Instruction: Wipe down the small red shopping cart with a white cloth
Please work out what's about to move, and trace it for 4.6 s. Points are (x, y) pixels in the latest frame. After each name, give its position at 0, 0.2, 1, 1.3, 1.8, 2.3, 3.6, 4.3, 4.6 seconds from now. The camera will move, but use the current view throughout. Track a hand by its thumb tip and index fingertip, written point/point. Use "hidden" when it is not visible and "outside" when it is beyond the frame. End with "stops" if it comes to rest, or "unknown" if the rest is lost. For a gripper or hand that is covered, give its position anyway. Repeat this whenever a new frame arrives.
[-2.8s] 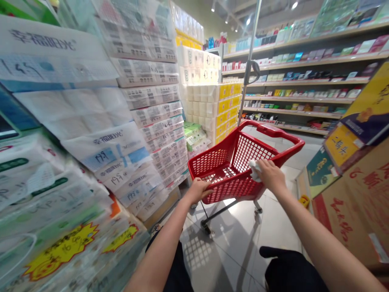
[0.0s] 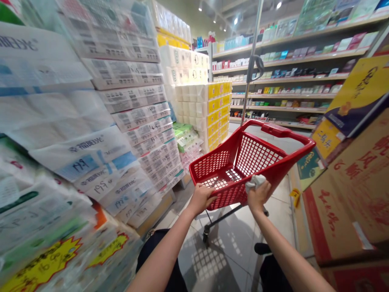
small red shopping cart: (245, 168) (243, 169) (244, 169) (243, 168) (240, 167) (238, 167) (239, 169) (234, 169) (232, 168)
white cloth: (254, 183) (236, 192) (237, 193) (257, 188) (227, 195) (263, 168) (219, 195) (228, 200) (214, 213)
left hand: (217, 196)/(214, 195) (215, 196)/(212, 195) (218, 199)/(215, 197) (218, 199)/(214, 199) (220, 199)/(218, 197) (220, 201)/(216, 199) (200, 184)/(200, 176) (220, 205)/(221, 197) (201, 213)/(207, 208)
right hand: (253, 184)/(258, 179) (237, 193)/(241, 187) (235, 197)/(241, 189) (257, 192)/(261, 184) (229, 198)/(229, 190) (264, 171)/(261, 162) (235, 195)/(231, 186) (242, 177)/(235, 175) (241, 176)/(234, 174)

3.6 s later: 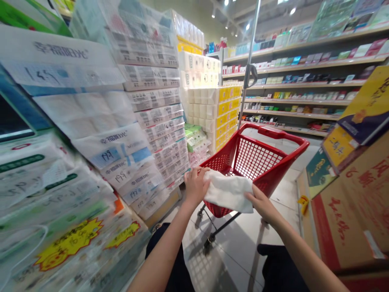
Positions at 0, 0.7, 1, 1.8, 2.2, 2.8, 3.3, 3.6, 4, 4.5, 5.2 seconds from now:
small red shopping cart: (249, 169) (243, 169) (241, 168) (241, 170) (239, 172) (237, 171) (239, 171) (238, 167) (241, 169) (241, 172) (238, 172)
white cloth: (229, 191) (237, 197) (222, 208) (234, 207) (223, 204) (240, 210) (228, 203) (232, 199) (235, 189) (242, 201) (252, 220)
left hand: (211, 180)/(211, 172) (228, 201)/(230, 194) (210, 207)/(216, 204) (239, 214)/(234, 207) (223, 207)/(223, 201) (235, 213)/(239, 206) (223, 204)/(226, 199) (236, 207)/(237, 200) (224, 192)/(233, 188) (242, 200)/(248, 193) (252, 214)/(252, 209)
right hand: (244, 192)/(240, 184) (251, 177)/(243, 175) (250, 176)/(243, 174) (240, 185)/(236, 185) (248, 189)/(242, 186) (246, 203)/(248, 210) (255, 200)/(254, 202) (245, 201)/(244, 204) (252, 208)/(247, 199) (262, 205)/(261, 208) (267, 211)/(264, 217)

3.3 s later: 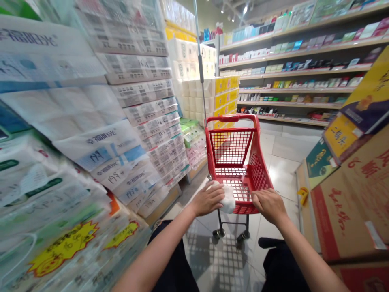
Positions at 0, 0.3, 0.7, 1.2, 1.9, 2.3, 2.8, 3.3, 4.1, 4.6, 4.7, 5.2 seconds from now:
small red shopping cart: (237, 166) (236, 162) (239, 164) (239, 167) (236, 167) (236, 168) (232, 166) (230, 165) (223, 168) (225, 170) (226, 169) (229, 167)
white cloth: (226, 200) (230, 195) (233, 185) (240, 197) (251, 216) (225, 185) (254, 208) (215, 171) (216, 171) (199, 159) (211, 166) (198, 153)
left hand: (221, 201)/(224, 196) (235, 203)/(236, 196) (222, 188)/(231, 184) (240, 196)/(247, 188) (251, 210)/(251, 205) (229, 181)/(229, 177) (257, 203)/(259, 197) (216, 167)/(217, 163) (211, 165)/(214, 163) (210, 173)/(213, 168) (223, 179)/(226, 175) (203, 161)/(205, 155)
right hand: (254, 195)/(253, 198) (243, 197)/(243, 199) (251, 204)/(246, 194) (261, 201)/(260, 204) (267, 206)/(263, 212) (268, 205)/(264, 210) (263, 195)/(264, 203) (257, 190)/(258, 193) (255, 192)/(260, 196) (252, 191)/(257, 195) (252, 190)/(257, 195) (256, 192)/(260, 196)

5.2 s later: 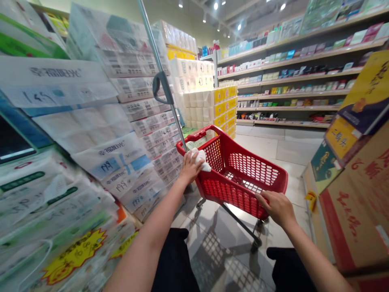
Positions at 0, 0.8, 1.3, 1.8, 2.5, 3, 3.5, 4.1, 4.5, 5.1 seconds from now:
white cloth: (200, 160) (212, 173) (256, 204) (227, 199) (231, 193) (234, 189) (224, 180) (261, 205) (250, 202) (262, 194)
left hand: (204, 168)/(206, 162) (219, 178)/(220, 172) (247, 200)/(254, 189) (226, 183)/(228, 172) (234, 191)/(231, 174) (210, 175)/(208, 166) (207, 174)/(206, 163) (207, 173)/(206, 169) (220, 177)/(221, 176) (229, 189)/(227, 189)
right hand: (258, 196)/(263, 201) (255, 198)/(255, 189) (259, 193)/(256, 183) (227, 187)/(224, 181) (232, 189)/(229, 185) (236, 189)/(237, 185) (206, 173)/(203, 166) (264, 209)/(261, 200) (252, 204)/(253, 198) (268, 193)/(263, 189)

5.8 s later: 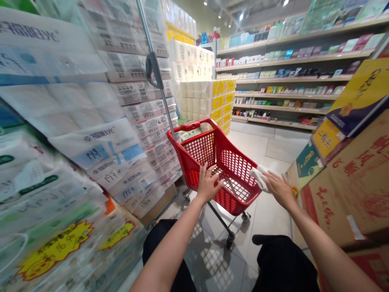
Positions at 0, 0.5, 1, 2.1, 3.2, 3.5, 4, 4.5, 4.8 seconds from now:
small red shopping cart: (215, 166) (217, 166) (218, 168) (213, 186) (206, 213) (211, 214) (224, 225) (230, 213) (231, 225)
white cloth: (260, 178) (241, 204) (256, 191) (229, 227) (214, 258) (231, 219) (215, 277) (241, 221) (209, 270)
left hand: (222, 181)/(219, 182) (222, 181)/(219, 182) (223, 184)/(220, 185) (227, 212)/(223, 203) (204, 244)/(202, 239) (200, 248)/(199, 242) (209, 230)/(211, 220) (219, 233)/(211, 218) (209, 232)/(206, 220)
right hand: (265, 182)/(260, 175) (248, 208)/(242, 198) (262, 192)/(258, 189) (234, 233)/(230, 223) (223, 263)/(217, 252) (236, 224)/(231, 214) (220, 289)/(211, 266) (246, 233)/(241, 216) (218, 280)/(213, 260)

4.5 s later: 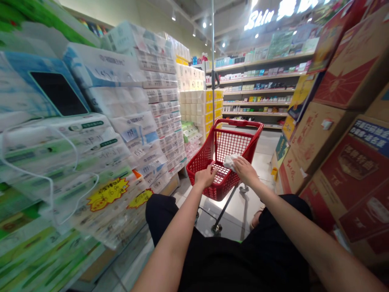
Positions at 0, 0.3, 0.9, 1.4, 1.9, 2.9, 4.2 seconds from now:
white cloth: (230, 162) (214, 183) (217, 176) (225, 182) (231, 190) (233, 189) (231, 164)
left hand: (218, 168)/(212, 168) (212, 168)/(209, 169) (212, 169)/(210, 167) (225, 188)/(226, 173) (224, 192)/(229, 182) (222, 187)/(228, 185) (228, 168)/(232, 161)
right hand: (233, 166)/(230, 161) (219, 184)/(216, 179) (222, 179)/(218, 174) (235, 174)/(232, 168) (238, 165)/(235, 156) (246, 182)/(242, 174) (233, 174)/(236, 173)

